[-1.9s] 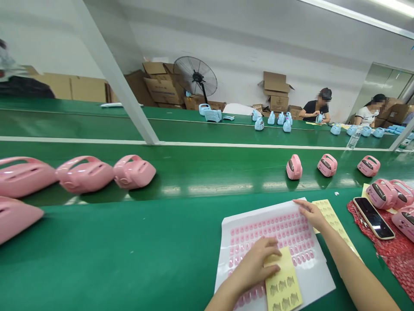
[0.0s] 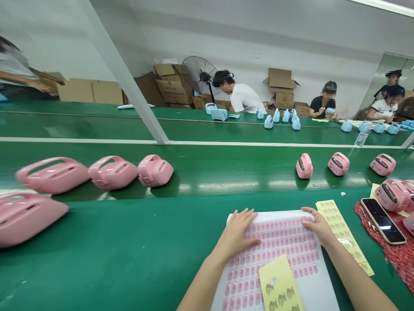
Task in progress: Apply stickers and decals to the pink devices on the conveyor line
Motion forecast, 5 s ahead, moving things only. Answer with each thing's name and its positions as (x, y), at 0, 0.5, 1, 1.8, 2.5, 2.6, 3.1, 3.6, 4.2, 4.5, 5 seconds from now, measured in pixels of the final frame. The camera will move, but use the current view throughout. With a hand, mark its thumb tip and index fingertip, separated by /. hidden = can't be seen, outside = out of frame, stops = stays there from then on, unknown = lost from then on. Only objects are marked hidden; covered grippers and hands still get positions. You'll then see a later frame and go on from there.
white sheets of pink stickers: (274, 266) (275, 268) (273, 271) (273, 271) (268, 274) (270, 276) (273, 279) (268, 282) (273, 284) (274, 286) (267, 283)
left hand: (258, 242)/(260, 214) (253, 246)/(255, 217) (252, 236)/(250, 233) (282, 231)/(284, 222) (277, 237)/(280, 221) (276, 237)/(279, 226) (281, 233)/(279, 241) (254, 239)/(257, 233) (247, 243)/(249, 233) (240, 243)/(234, 249) (272, 236)/(276, 225)
right hand: (301, 222)/(301, 211) (302, 222)/(301, 211) (301, 221)/(301, 208) (296, 219)/(305, 223) (295, 224)/(292, 221) (295, 224)/(292, 221) (291, 234)/(288, 225) (288, 228)/(288, 232) (268, 233)/(270, 231) (269, 230)/(272, 234) (282, 231)/(286, 236)

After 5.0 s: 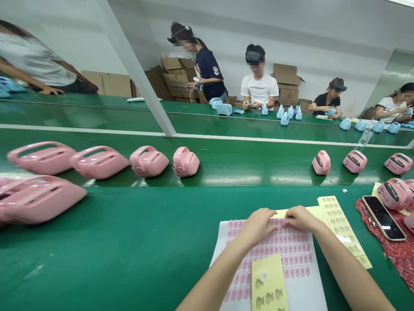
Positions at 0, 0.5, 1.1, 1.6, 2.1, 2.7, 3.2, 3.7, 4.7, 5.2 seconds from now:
white sheets of pink stickers: (267, 270) (268, 269) (266, 267) (271, 261) (272, 257) (276, 252) (276, 251) (277, 249) (280, 239) (280, 239)
small yellow decal sheet: (270, 286) (270, 286) (270, 286) (270, 286) (270, 286) (270, 286) (270, 286) (270, 286) (270, 286) (285, 252)
left hand: (273, 227)/(276, 218) (277, 222)/(278, 222) (280, 220)/(279, 223) (268, 219)/(266, 223) (256, 221)/(256, 221) (247, 212)/(241, 219) (244, 210)/(242, 210) (260, 223)/(260, 211) (266, 271)/(265, 242) (267, 253)/(267, 237)
right hand: (283, 223)/(286, 228) (297, 223)/(295, 221) (294, 217)/(294, 217) (297, 210)/(297, 208) (298, 207)/(298, 206) (303, 201)/(302, 198) (304, 202)/(301, 197) (291, 210)/(293, 198) (291, 206)/(294, 194) (281, 237)/(277, 225)

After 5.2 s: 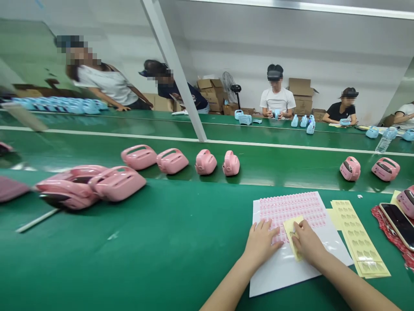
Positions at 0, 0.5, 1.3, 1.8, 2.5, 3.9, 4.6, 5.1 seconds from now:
small yellow decal sheet: (298, 237) (292, 222) (296, 225) (296, 225) (296, 225) (292, 224) stops
pink device with handle: (231, 164) (232, 161) (280, 187) (279, 204) (267, 204) (267, 203) (276, 207) (276, 207)
left hand: (281, 246)/(281, 232) (231, 161)/(230, 161) (287, 212)/(286, 210) (255, 206)/(271, 203) (250, 205)/(262, 197) (253, 201)/(263, 195) (271, 205)/(267, 195) (270, 204)/(269, 195)
right hand: (294, 235)/(290, 223) (293, 224)/(287, 217) (290, 202)/(290, 195) (292, 203)/(285, 196) (292, 221)/(287, 224) (289, 223)/(288, 225) (281, 206)/(284, 208) (281, 207)/(283, 208)

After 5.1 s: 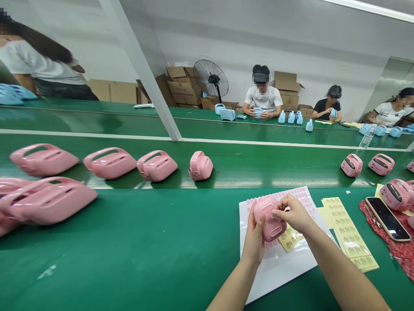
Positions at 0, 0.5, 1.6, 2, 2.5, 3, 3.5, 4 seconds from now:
pink device with handle: (270, 219) (268, 219) (254, 214) stops
left hand: (261, 211)/(258, 200) (275, 219)/(262, 201) (237, 212)/(249, 201) (239, 215)/(255, 203) (239, 217)/(255, 205) (239, 218)/(254, 207) (241, 217)/(256, 206) (238, 215)/(253, 201)
right hand: (273, 213)/(275, 214) (275, 208)/(278, 211) (305, 190)/(302, 190) (272, 211)/(276, 213) (262, 216)/(266, 217) (265, 215)/(267, 216) (267, 214)/(268, 217) (296, 190)/(294, 188)

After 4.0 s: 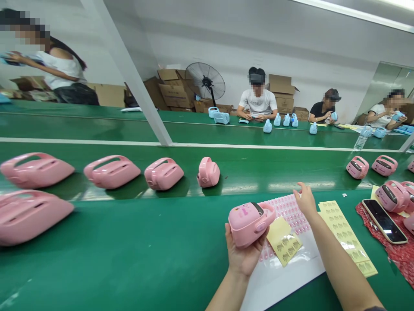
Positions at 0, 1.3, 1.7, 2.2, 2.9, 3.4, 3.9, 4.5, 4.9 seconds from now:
pink device with handle: (250, 224) (281, 235) (281, 235) (282, 234) (281, 235) (280, 235) (280, 235) (284, 242) (289, 201)
left hand: (232, 224)/(248, 209) (285, 257)/(278, 221) (284, 258)/(278, 221) (285, 256)/(278, 219) (286, 255)/(277, 219) (286, 256)/(277, 219) (286, 254)/(277, 218) (289, 266)/(280, 226) (272, 233)/(265, 213)
right hand: (292, 195)/(291, 193) (284, 224)/(285, 230) (285, 226)/(285, 231) (285, 223)/(287, 229) (284, 223)/(286, 227) (284, 224)/(285, 229) (284, 223)/(281, 227) (286, 208)/(282, 204) (299, 188)/(301, 191)

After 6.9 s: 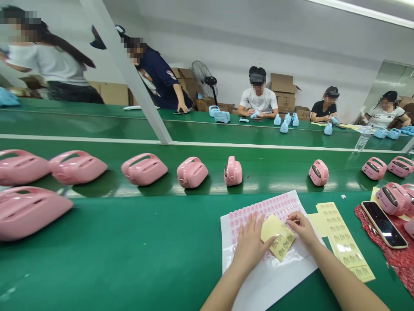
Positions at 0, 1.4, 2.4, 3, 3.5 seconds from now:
small yellow decal sheet: (278, 237) (281, 255) stops
pink device with handle: (233, 172) (270, 217) (265, 239) stops
left hand: (270, 233)/(264, 213) (240, 214)/(244, 204) (259, 226)/(253, 211) (258, 226)/(251, 210) (265, 230)/(251, 212)
right hand: (287, 221)/(288, 222) (281, 204)/(282, 187) (272, 224)/(275, 224) (271, 226)/(272, 227) (270, 226)/(271, 227)

